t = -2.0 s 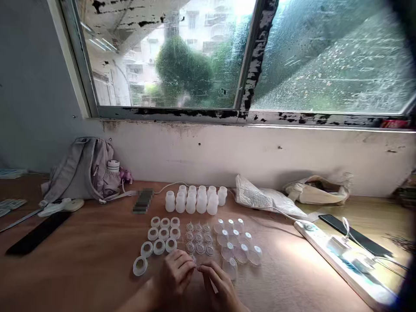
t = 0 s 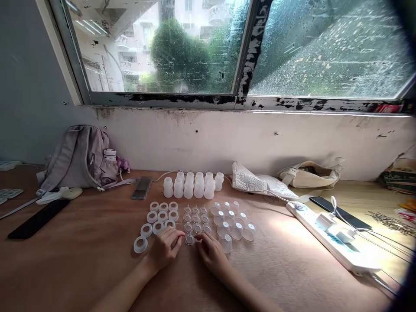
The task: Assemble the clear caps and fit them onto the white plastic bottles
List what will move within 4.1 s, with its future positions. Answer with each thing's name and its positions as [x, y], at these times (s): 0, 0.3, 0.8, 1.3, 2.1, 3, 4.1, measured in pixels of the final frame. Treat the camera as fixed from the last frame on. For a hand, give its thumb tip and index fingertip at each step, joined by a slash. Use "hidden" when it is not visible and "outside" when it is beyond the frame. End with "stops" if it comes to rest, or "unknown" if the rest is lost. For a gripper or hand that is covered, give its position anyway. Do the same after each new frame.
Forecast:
white plastic screw ring: [170, 225] [170, 225] [171, 225] [189, 237] [194, 235] stops
clear silicone nipple: [189, 239] [189, 239] [193, 234] [197, 236] [197, 235] [194, 235] [192, 234]
left hand: [180, 237]/[186, 236] [177, 233]/[183, 233] [172, 228]/[174, 223] [191, 246]/[192, 231] [197, 244]/[198, 228] [192, 233]/[195, 232] [191, 234]/[192, 235]
right hand: [200, 241]/[194, 239] [196, 241]/[190, 233] [196, 239]/[195, 233] [198, 239]/[194, 230] [200, 239]/[195, 233] [196, 233]/[193, 231] [196, 235]/[193, 228]

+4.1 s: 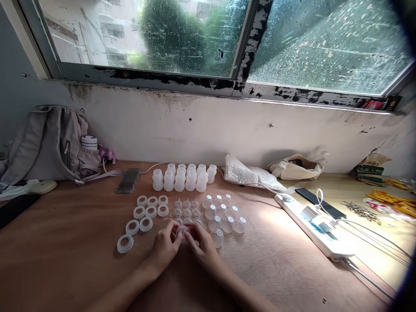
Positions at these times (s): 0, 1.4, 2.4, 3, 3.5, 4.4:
white plastic screw ring: [182, 232] [185, 235] [185, 236] [185, 235] [185, 236] [186, 242]
clear silicone nipple: [183, 232] [185, 235] [185, 236] [185, 235] [185, 236] [186, 242]
right hand: [187, 234]/[184, 226] [186, 232]/[183, 229] [187, 232]/[186, 233] [187, 232]/[186, 233] [187, 234]/[186, 232] [186, 235]/[185, 240]

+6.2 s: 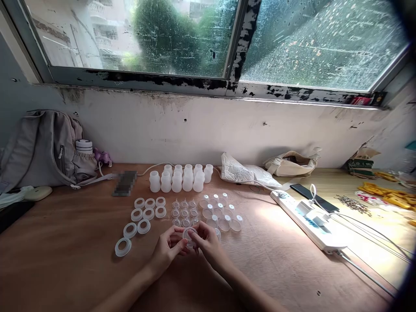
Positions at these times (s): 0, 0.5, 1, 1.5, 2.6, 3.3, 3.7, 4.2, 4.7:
white plastic screw ring: [190, 237] [182, 239] [175, 234] [182, 232] [196, 221] [193, 230] [191, 234] [193, 239] [193, 239]
clear silicone nipple: [190, 237] [182, 240] [178, 235] [187, 232] [201, 222] [198, 229] [198, 233] [199, 238] [199, 238]
white plastic bottle: [155, 182] [155, 182] [155, 182] [155, 182] [173, 224] [172, 234] [173, 238] [174, 241] [176, 242]
left hand: [188, 239]/[187, 234] [182, 238]/[182, 237] [175, 232]/[174, 231] [180, 232]/[179, 223] [176, 235]/[175, 214] [177, 243]/[179, 228] [177, 245]/[179, 230] [178, 251]/[180, 233] [177, 252]/[180, 233]
right hand: [189, 229]/[192, 235] [185, 240]/[181, 238] [184, 240]/[179, 228] [192, 229]/[190, 232] [207, 223]/[204, 221] [201, 225]/[204, 237] [195, 240]/[193, 221] [190, 244]/[190, 236] [191, 234]/[193, 237]

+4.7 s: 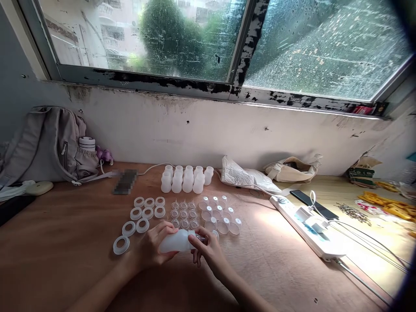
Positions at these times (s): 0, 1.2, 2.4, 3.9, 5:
white plastic screw ring: [191, 240] [186, 220] [179, 214] [188, 228] [185, 235]
clear silicone nipple: [198, 239] [190, 213] [182, 207] [195, 227] [193, 234]
white plastic bottle: [174, 242] [175, 236] [170, 230] [170, 231] [167, 237]
clear dome cap: [214, 237] [214, 237] [209, 254] [198, 228] [194, 235]
left hand: [174, 252]/[178, 233] [180, 237]/[180, 238] [176, 227]/[177, 230] [173, 240]/[174, 222] [172, 247]/[170, 234]
right hand: [190, 235]/[192, 238] [212, 220]/[210, 215] [211, 258]/[209, 244] [199, 234]/[197, 222] [195, 244]/[195, 231]

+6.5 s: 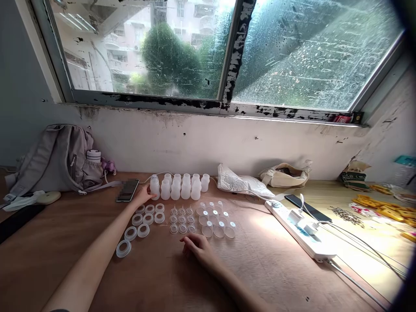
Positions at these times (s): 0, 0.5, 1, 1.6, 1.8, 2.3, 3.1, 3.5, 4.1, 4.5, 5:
white plastic screw ring: [124, 249] [124, 249] [131, 245] [155, 231] [181, 229] [184, 236] stops
clear silicone nipple: [192, 229] [192, 229] [192, 229] [191, 228] [190, 228] [187, 236] [187, 240] stops
left hand: [158, 196]/[155, 186] [144, 225]/[145, 223] [134, 246]/[137, 238] [159, 233]/[162, 222] [182, 232]/[180, 223] [186, 242]/[184, 232] [183, 238]/[184, 236] [182, 237]/[184, 235] [180, 240]/[181, 237] [180, 239]/[183, 235] [182, 238]/[185, 238]
right hand: [185, 238]/[181, 244] [188, 236]/[189, 245] [194, 231]/[193, 222] [191, 231]/[190, 228] [191, 233]/[191, 230] [191, 241]/[186, 232] [184, 236]/[183, 235] [185, 236]/[182, 236] [183, 238]/[184, 238] [186, 236]/[180, 230] [184, 236]/[181, 237]

